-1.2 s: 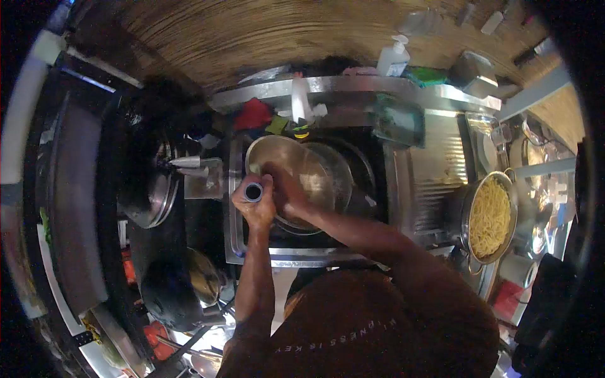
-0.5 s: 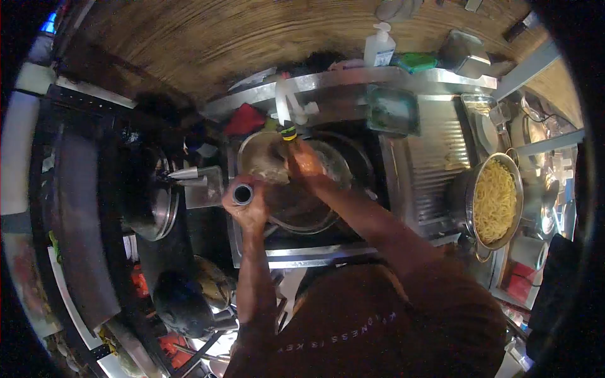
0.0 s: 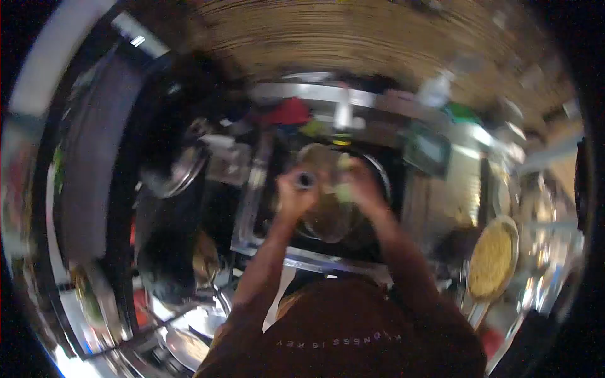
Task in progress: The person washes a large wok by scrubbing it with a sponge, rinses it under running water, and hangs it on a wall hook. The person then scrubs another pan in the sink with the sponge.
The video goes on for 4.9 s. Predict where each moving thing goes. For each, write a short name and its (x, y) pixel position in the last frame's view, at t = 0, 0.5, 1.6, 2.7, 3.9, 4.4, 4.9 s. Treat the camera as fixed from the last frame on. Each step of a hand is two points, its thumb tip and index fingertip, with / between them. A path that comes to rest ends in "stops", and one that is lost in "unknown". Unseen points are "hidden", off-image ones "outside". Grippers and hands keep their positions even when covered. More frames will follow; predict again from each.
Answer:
large metal wok with tube handle: (323, 193) (303, 216) (300, 231) (280, 231) (296, 223) (305, 183) (325, 181)
yellow-green sponge: (344, 176) (413, 143) hidden hidden hidden (335, 183) (354, 179)
left hand: (320, 177)/(317, 172) (322, 190)/(318, 180) (305, 182)/(302, 180) (278, 188)/(272, 182) (293, 175)/(285, 165) (276, 169)/(274, 175) (303, 181)/(300, 185)
right hand: (345, 174)/(343, 166) (416, 147)/(420, 141) (411, 150)/(415, 140) (322, 193)/(319, 176) (317, 221)/(314, 209) (344, 212)/(340, 201) (346, 186)/(353, 174)

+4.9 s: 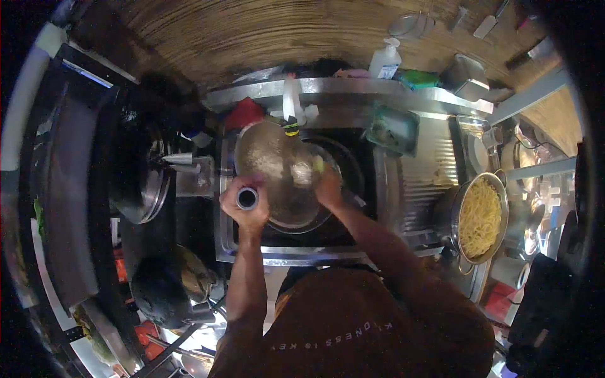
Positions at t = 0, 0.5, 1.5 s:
large metal wok with tube handle: (280, 175) (297, 182) (282, 182)
yellow-green sponge: (319, 166) (252, 168) (298, 172)
left hand: (258, 179)/(255, 184) (265, 180)/(262, 183) (237, 177)/(236, 181)
right hand: (312, 175)/(317, 161) (262, 185)/(258, 169) (299, 180)/(297, 164)

